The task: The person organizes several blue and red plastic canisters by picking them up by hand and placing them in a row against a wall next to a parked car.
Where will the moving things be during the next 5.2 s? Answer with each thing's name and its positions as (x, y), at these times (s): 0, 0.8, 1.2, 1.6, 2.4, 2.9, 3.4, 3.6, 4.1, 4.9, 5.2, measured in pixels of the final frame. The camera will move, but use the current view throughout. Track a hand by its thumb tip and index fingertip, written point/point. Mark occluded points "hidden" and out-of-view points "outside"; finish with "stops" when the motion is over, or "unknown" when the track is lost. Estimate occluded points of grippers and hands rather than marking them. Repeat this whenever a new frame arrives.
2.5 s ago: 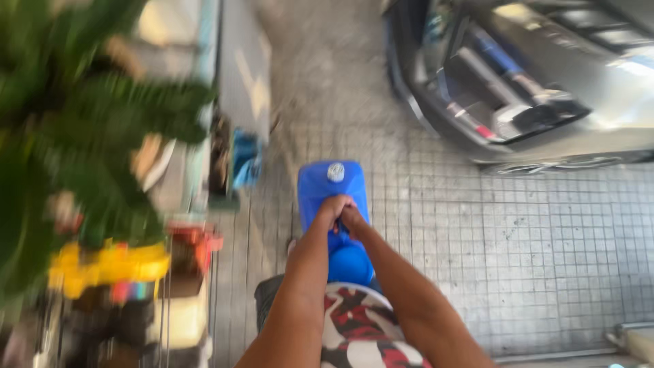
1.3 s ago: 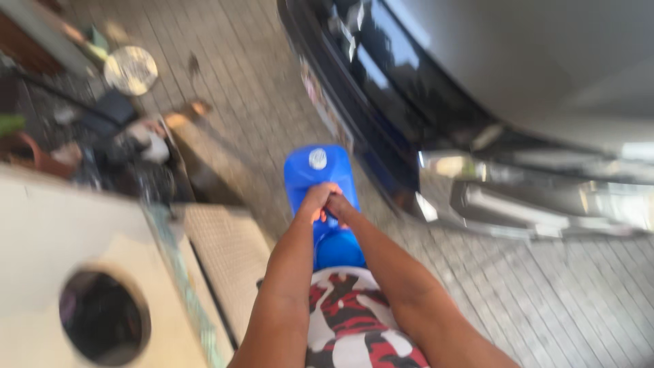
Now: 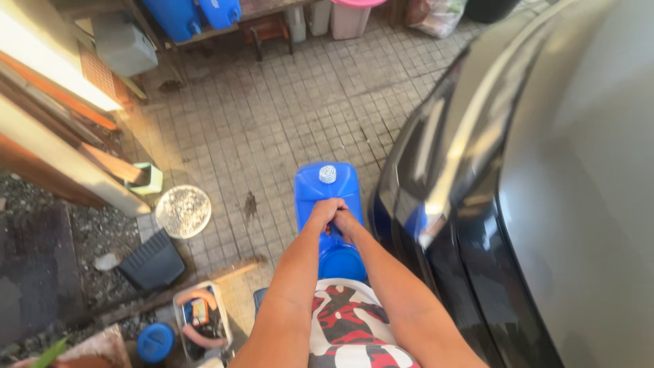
blue canister with light blue lid and white cap: (330, 218) (287, 65) (279, 24) outside outside outside outside outside outside outside outside
left hand: (344, 204)/(342, 211) (296, 38)/(297, 48) outside outside outside outside outside outside outside outside outside
right hand: (324, 214)/(323, 217) (283, 56)/(282, 58) (272, 6)/(269, 6) outside outside outside outside outside outside outside outside

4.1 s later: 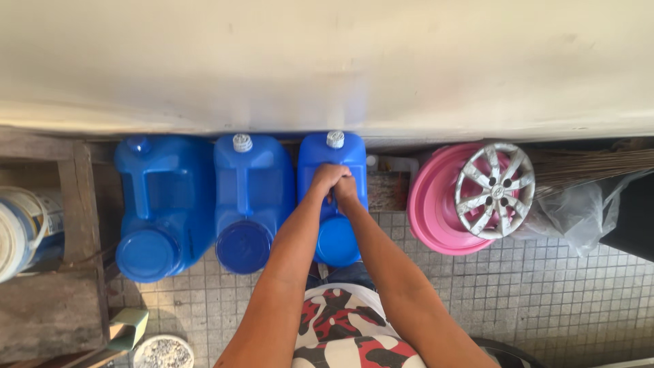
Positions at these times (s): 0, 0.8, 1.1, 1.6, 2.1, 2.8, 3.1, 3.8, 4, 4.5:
blue canister with light blue lid and white cap: (333, 196) (331, 178) (330, 180) (329, 179) (329, 179) hidden hidden hidden hidden hidden
left hand: (350, 171)/(344, 179) (300, 241)/(302, 237) (309, 249)/(316, 241) (314, 277)/(321, 269) (270, 345)/(282, 322) outside outside outside outside outside
right hand: (331, 173)/(327, 181) (372, 214)/(367, 215) (370, 219)/(361, 221) (386, 239)/(376, 243) (318, 278)/(314, 284) outside outside outside outside outside

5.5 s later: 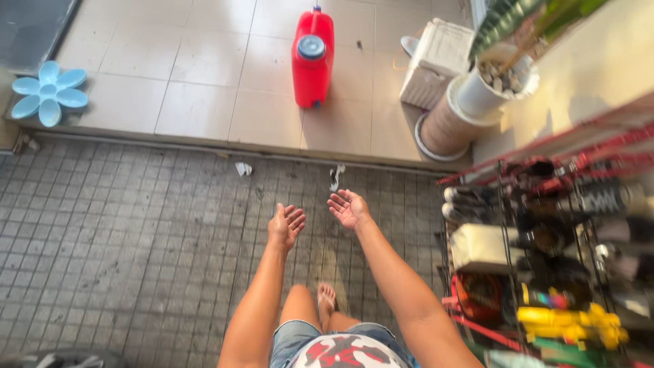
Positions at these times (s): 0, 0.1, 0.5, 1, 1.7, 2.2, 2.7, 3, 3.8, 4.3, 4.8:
red canister with blue lid: (313, 57) (313, 57) (313, 57) (313, 57) (317, 84) (314, 100) (307, 126) (307, 128) (311, 140) (318, 158) (313, 208)
left hand: (278, 203)/(293, 203) (275, 177)/(290, 180) (291, 77)/(302, 87) (305, 26)/(312, 37) (320, 33)/(314, 42) (319, 49)/(313, 55) (323, 69)/(318, 76) (321, 77)/(319, 83) (334, 105)/(332, 110) (343, 139)/(341, 140) (311, 209)/(313, 207)
right hand: (346, 189)/(339, 190) (342, 162)/(336, 163) (343, 85)/(337, 87) (331, 42)/(329, 46) (313, 45)/(321, 42) (316, 60)/(320, 58) (308, 87)/(307, 88) (308, 89)/(309, 88) (326, 93)/(324, 93) (338, 116)/(336, 115) (329, 192)/(326, 187)

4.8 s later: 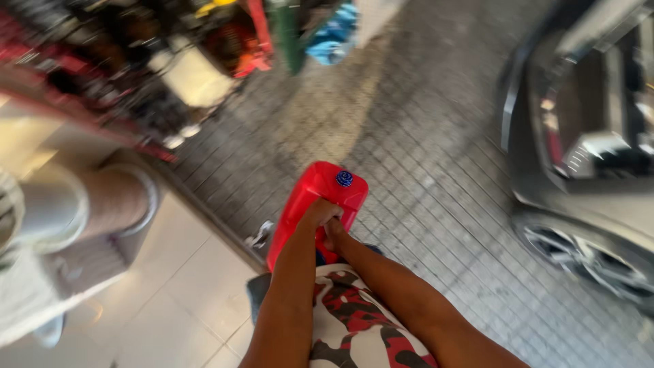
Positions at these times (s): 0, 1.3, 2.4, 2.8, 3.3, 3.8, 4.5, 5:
red canister with blue lid: (317, 219) outside outside outside outside outside outside outside
left hand: (339, 214)/(334, 214) (502, 1)/(493, 6) outside outside outside outside outside outside
right hand: (312, 216)/(312, 222) outside outside outside outside outside outside outside

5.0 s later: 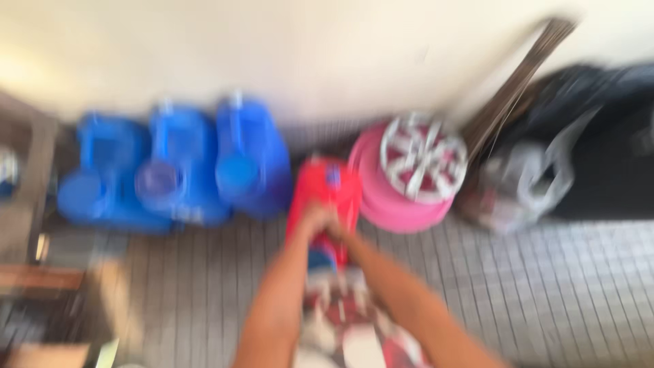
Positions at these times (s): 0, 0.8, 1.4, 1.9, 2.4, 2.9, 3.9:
red canister with blue lid: (324, 215) (316, 157) (311, 142) (313, 139) (308, 135) stops
left hand: (335, 210)/(332, 212) (323, 142)/(321, 147) (298, 141)/(295, 152) (310, 152)/(294, 149) (275, 233)/(271, 231) (221, 144)/(221, 152) (241, 115)/(250, 134)
right hand: (313, 212)/(310, 219) (300, 150)/(298, 157) (298, 127)/(307, 133) (305, 132)/(316, 131) (329, 197)/(329, 206) (235, 169)/(257, 153) (210, 180)/(227, 154)

